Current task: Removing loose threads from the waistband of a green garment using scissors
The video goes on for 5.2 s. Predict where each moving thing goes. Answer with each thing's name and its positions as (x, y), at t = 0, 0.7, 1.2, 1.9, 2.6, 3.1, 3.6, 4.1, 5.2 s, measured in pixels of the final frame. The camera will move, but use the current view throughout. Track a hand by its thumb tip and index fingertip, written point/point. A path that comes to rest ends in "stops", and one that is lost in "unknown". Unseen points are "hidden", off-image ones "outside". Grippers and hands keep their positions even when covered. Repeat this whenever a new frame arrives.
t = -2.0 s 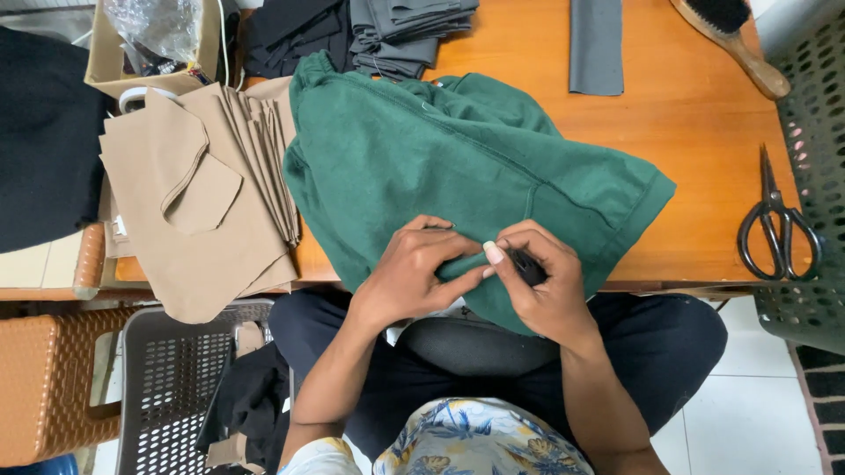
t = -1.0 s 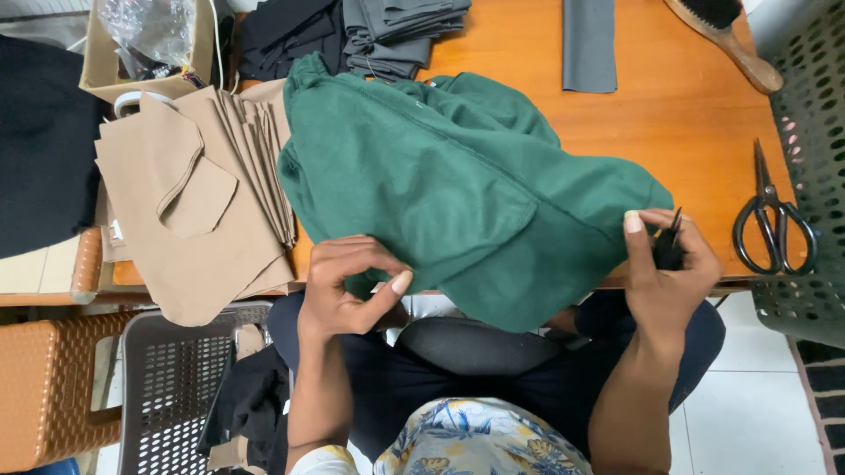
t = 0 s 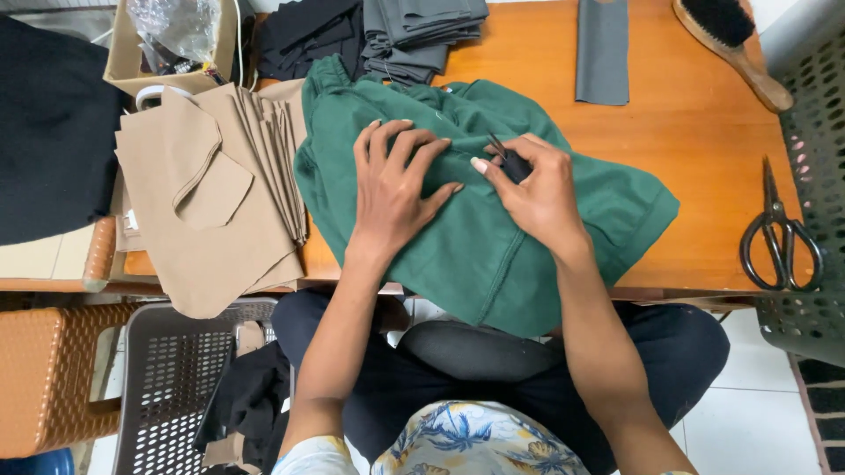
green shorts: (475, 201) (469, 197) (471, 198) (480, 201) (475, 210) (455, 201) (455, 205) (457, 200) (447, 194)
black thread snips: (511, 161) (720, 256) (694, 284) (724, 303) (742, 315) (610, 240) (641, 262) (740, 271) (675, 293)
left hand: (457, 184)/(446, 145) (479, 177)/(467, 146) (522, 197)/(515, 191) (513, 215)/(507, 207) (512, 240)/(511, 240) (498, 289)/(476, 258) (448, 259)/(429, 218) (420, 210)/(410, 197) (397, 216)/(389, 211)
right hand: (479, 164)/(487, 156) (681, 236)/(686, 247) (662, 261)/(667, 260) (681, 276)/(706, 283) (688, 254)/(723, 240) (568, 266)/(568, 217) (600, 253)/(601, 252) (700, 243)/(699, 259) (636, 277)/(638, 283)

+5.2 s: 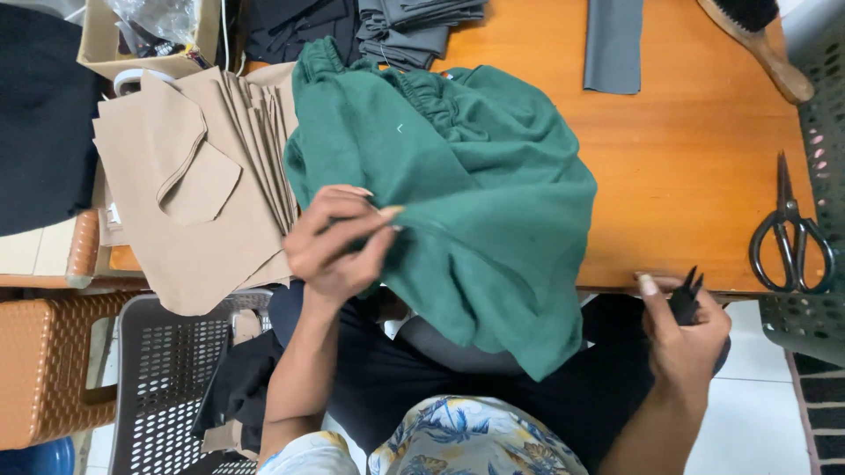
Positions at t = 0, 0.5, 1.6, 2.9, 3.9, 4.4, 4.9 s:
green shorts: (449, 198) (428, 187) (429, 190) (433, 200) (438, 202) (426, 193) (421, 178)
black thread snips: (685, 298) (617, 279) (592, 251) (571, 305) (598, 294) (645, 300) (548, 310)
left hand: (396, 220)/(386, 216) (300, 165)/(289, 162) (320, 184)/(316, 178) (434, 269)/(426, 247) (429, 269)/(430, 238) (367, 218)/(392, 204) (310, 165)/(330, 155)
right hand: (644, 281)/(646, 287) (569, 252)/(583, 242) (554, 221)/(579, 194) (561, 283)/(530, 257) (533, 273)/(553, 267) (593, 286)/(612, 281) (492, 315)/(508, 278)

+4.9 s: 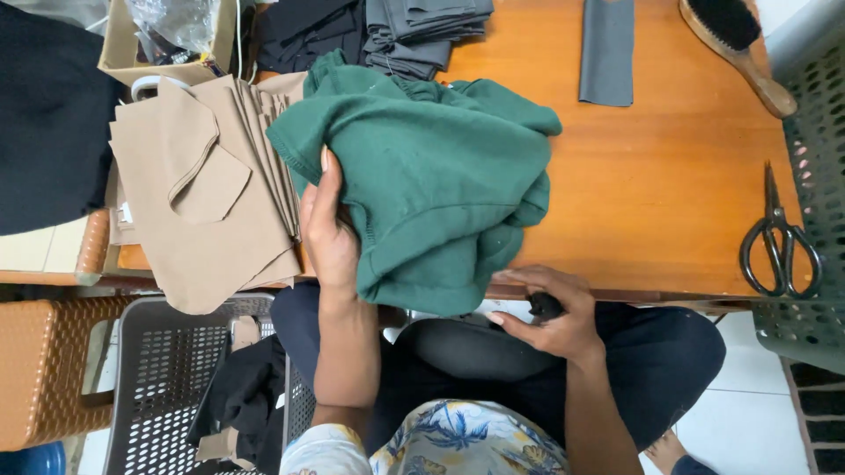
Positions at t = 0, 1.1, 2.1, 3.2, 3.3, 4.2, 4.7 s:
green shorts: (422, 178) (424, 180) (442, 127) (465, 172) (462, 165) (508, 141) (506, 139)
black thread snips: (543, 306) (573, 256) (553, 215) (720, 175) (668, 190) (764, 208) (771, 227)
left hand: (318, 163)/(337, 155) (329, 161)/(345, 141) outside (395, 107)/(372, 151) (400, 72)/(380, 118) (459, 56)/(449, 38) (500, 196)/(480, 152)
right hand: (489, 312)/(505, 276) (528, 233)/(523, 236) (527, 197)/(532, 208) (722, 141)/(671, 132) (632, 179)/(640, 165) (727, 165)/(711, 211) (752, 183)/(744, 189)

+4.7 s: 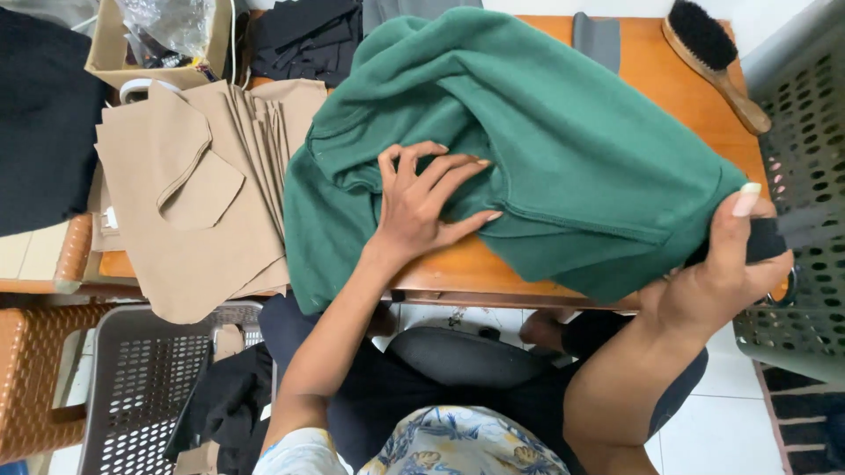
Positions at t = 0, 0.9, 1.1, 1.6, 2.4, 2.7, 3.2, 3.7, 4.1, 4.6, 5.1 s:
green shorts: (508, 152) (514, 166) (508, 166) (504, 164) (494, 169) (487, 170) (475, 171) (467, 169) (459, 173) (459, 186) (447, 202)
black thread snips: (763, 240) (844, 253) (837, 235) (827, 230) (818, 235) (794, 229) (751, 250) (706, 289) (649, 311) (628, 321) (628, 330)
left hand: (501, 207)/(482, 164) (314, 101)/(321, 103) (317, 50)/(320, 55) (456, 173)/(451, 160) (539, 243)/(532, 235) (532, 248)/(517, 247) (472, 205)/(459, 223) (519, 258)/(497, 213) (530, 266)/(548, 262) (531, 281)/(547, 272) (488, 307)/(515, 302)
right hand: (746, 199)/(736, 204) (837, 203)/outside (826, 189)/(813, 212) (824, 185)/(805, 206) (806, 200)/(807, 222) (780, 187)/(767, 211) (696, 223)/(723, 203) (637, 261)/(681, 218) (588, 286)/(613, 258) (566, 286)/(575, 289) (582, 284)/(586, 292)

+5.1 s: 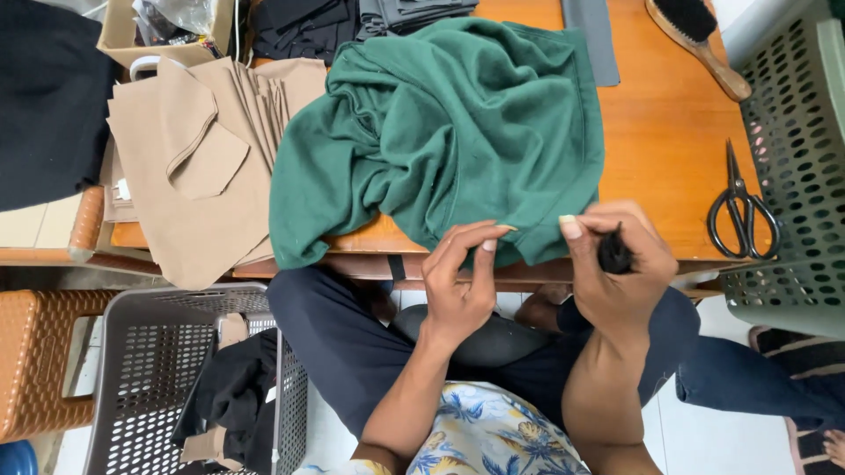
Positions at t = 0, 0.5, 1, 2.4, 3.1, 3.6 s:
green shorts: (442, 139) (438, 150) (435, 151) (423, 132) (426, 129) (426, 126)
black thread snips: (614, 252) (576, 259) (581, 252) (533, 218) (528, 214) (540, 208)
left hand: (483, 236)/(507, 228) (462, 239)/(477, 227) (512, 261)/(488, 225) (496, 220)/(489, 204) (501, 219)/(489, 203) (492, 217)/(486, 198)
right hand: (570, 214)/(574, 221) (516, 259)/(525, 225) (515, 232)/(540, 224) (548, 226)/(530, 202) (545, 223)/(527, 201) (557, 213)/(540, 193)

